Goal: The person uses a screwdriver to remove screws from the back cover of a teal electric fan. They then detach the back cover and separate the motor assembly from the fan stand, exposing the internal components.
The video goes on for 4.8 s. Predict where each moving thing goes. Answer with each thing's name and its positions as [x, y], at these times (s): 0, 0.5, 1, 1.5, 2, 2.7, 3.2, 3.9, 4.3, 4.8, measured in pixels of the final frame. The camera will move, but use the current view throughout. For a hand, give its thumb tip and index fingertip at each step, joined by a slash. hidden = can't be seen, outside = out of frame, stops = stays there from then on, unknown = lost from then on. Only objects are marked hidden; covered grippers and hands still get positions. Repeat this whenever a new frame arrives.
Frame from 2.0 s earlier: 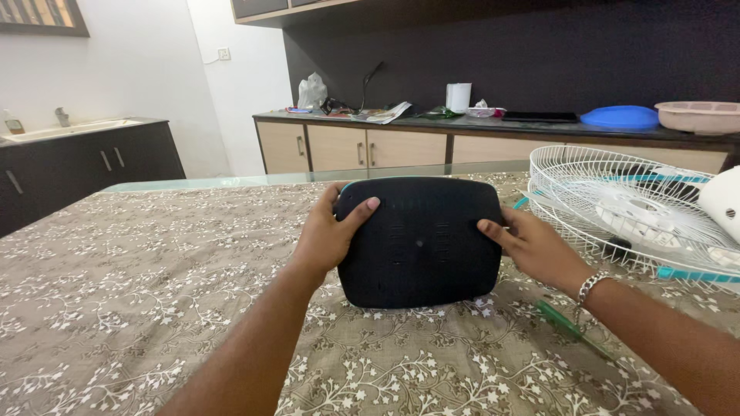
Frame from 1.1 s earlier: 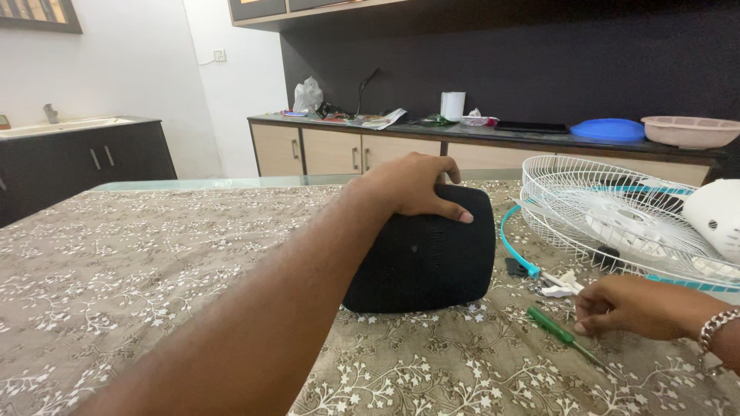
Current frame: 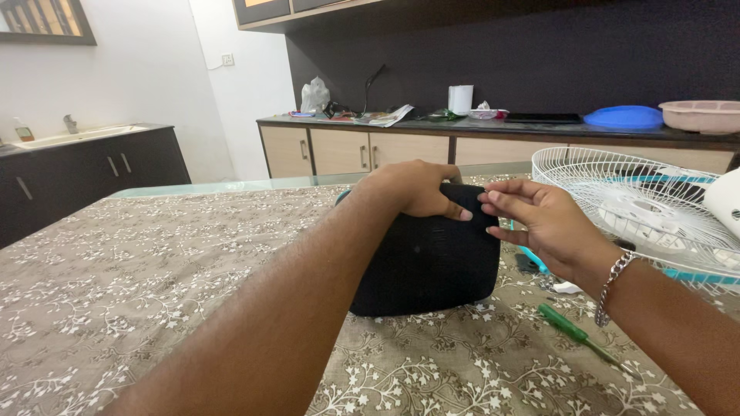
green screwdriver: [576, 333] [576, 333] [576, 333] [569, 331] [549, 216] [528, 203] [525, 210] [512, 200] [510, 203] [508, 206]
left hand: [466, 223]/[452, 188] [466, 223]/[453, 185] [465, 225]/[452, 188] [486, 220]/[499, 179] [496, 212]/[490, 192] [491, 205]/[482, 190] [490, 205]/[490, 181] [495, 205]/[489, 193] [490, 204]/[490, 190] [492, 214]/[494, 190]
right hand: [496, 197]/[486, 196] [494, 200]/[487, 199] [488, 199]/[502, 207] [555, 338]/[573, 325] [560, 207]/[545, 204] [526, 212]/[531, 195] [526, 222]/[530, 203] [512, 214]/[520, 183] [504, 219]/[497, 200] [519, 223]/[516, 192]

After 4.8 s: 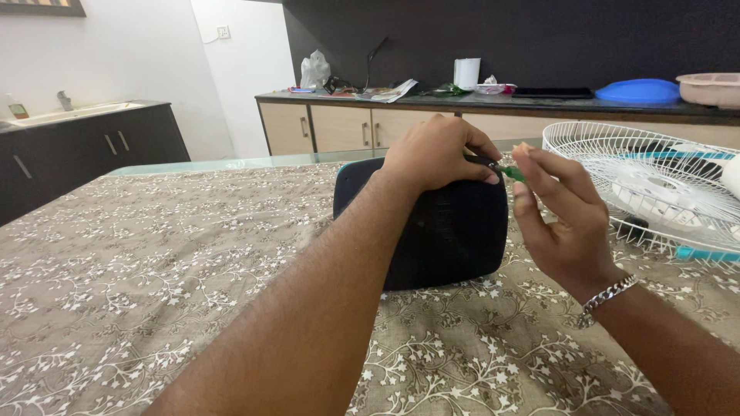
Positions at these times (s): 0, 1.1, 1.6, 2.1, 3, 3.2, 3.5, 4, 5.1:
green screwdriver: [510, 172] hidden [511, 168] [513, 166] [524, 168] [510, 172] [515, 173] [520, 168] [514, 172]
right hand: [520, 192]/[518, 158] [513, 192]/[501, 167] [523, 186]/[521, 150] [520, 175]/[515, 152] [546, 182]/[552, 135] [514, 180]/[508, 155] [496, 181]/[514, 164] [524, 178]/[526, 154] [507, 182]/[516, 163]

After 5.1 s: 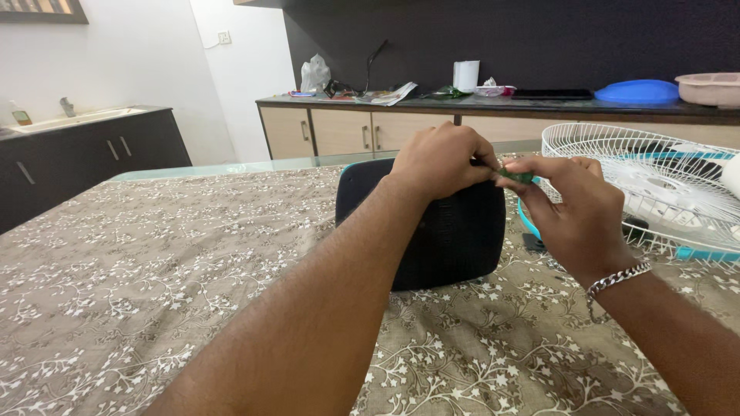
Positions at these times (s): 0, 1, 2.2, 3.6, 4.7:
fan body with black base cover: [422, 224] [420, 225] [425, 221] [438, 222] [440, 228]
green screwdriver: [515, 176] [506, 173] [641, 208] [594, 204] [404, 185]
left hand: [491, 177]/[491, 168] [489, 172]/[487, 152] [478, 159]/[477, 134] [376, 221]/[360, 208] [377, 202]/[371, 164]
right hand: [508, 186]/[517, 167] [514, 191]/[516, 184] [604, 223]/[616, 228] [561, 210]/[572, 220] [377, 196]/[373, 194]

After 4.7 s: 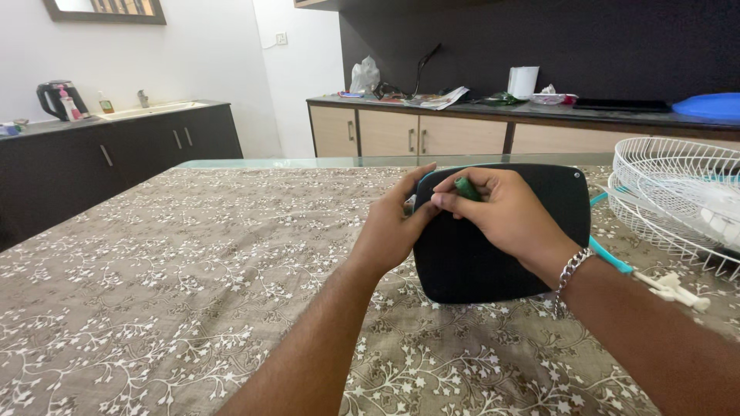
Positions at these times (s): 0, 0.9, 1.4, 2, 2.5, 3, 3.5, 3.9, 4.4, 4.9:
green screwdriver: [467, 190] [466, 196] [492, 161] [498, 178] [488, 188] [484, 184] [481, 184] [484, 181] [477, 189] [470, 190]
left hand: [436, 205]/[432, 166] [435, 206]/[432, 169] [440, 196]/[433, 184] [443, 189]/[431, 184] [445, 189]/[434, 178] [443, 183]/[433, 175] [439, 189]/[432, 177] [441, 193]/[415, 167] [437, 195]/[427, 183] [437, 193]/[433, 183]
right hand: [438, 199]/[433, 196] [435, 201]/[436, 189] [524, 114]/[502, 155] [481, 186]/[486, 167] [473, 196]/[483, 178] [476, 194]/[483, 174] [471, 195]/[480, 173] [475, 190]/[482, 171] [467, 201]/[479, 179] [460, 204]/[463, 165]

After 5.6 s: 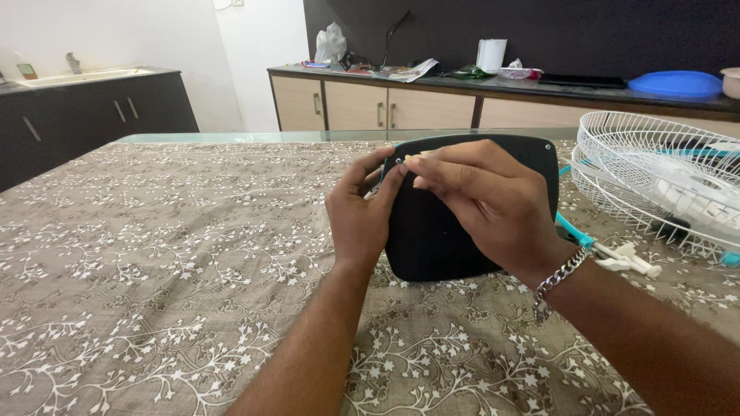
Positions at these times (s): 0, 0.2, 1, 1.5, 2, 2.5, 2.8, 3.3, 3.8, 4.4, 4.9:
green screwdriver: [416, 159] [422, 163] [408, 165] [420, 159] [428, 161] [436, 164] [430, 163] [419, 162] [408, 161] [411, 161] [414, 170]
right hand: [418, 185]/[410, 154] [444, 182]/[430, 140] [427, 191]/[410, 156] [441, 174]/[427, 141] [421, 183]/[403, 159] [412, 194]/[397, 167] [425, 183]/[401, 161] [427, 177]/[407, 157] [420, 177]/[403, 138] [421, 173]/[402, 137] [408, 179]/[404, 161]

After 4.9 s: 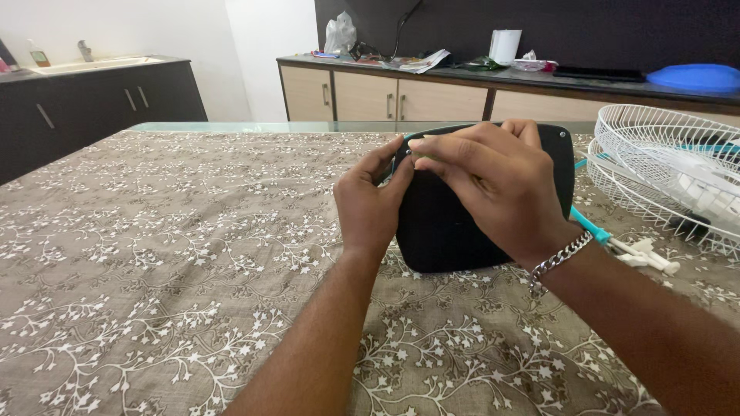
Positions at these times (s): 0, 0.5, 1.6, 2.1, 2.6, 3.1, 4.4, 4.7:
fan body with black base cover: [482, 199] [485, 199] [492, 198] [493, 193] [490, 189] [463, 126] [497, 148] [497, 149]
green screwdriver: [431, 160] [432, 169] [641, 258] [637, 251] [627, 243] [528, 218] [490, 224] [498, 228]
small silver screw: [563, 134] [563, 134] [563, 134] [563, 134] [563, 134] [495, 42] [540, 67] [540, 67]
small silver screw: [408, 151] hidden [421, 140] [421, 140] [421, 140] [373, 119] [410, 124] [410, 125]
left hand: [412, 161]/[400, 137] [410, 169]/[403, 137] [445, 212]/[431, 193] [446, 209]/[430, 193] [441, 206]/[422, 187] [418, 178]/[408, 177] [449, 195]/[434, 185] [448, 195]/[433, 184]
right hand: [424, 169]/[421, 149] [406, 180]/[419, 161] [617, 287]/[629, 285] [623, 276]/[625, 274] [613, 257]/[611, 256] [510, 228]/[514, 245] [464, 234]/[455, 235] [462, 236]/[468, 239]

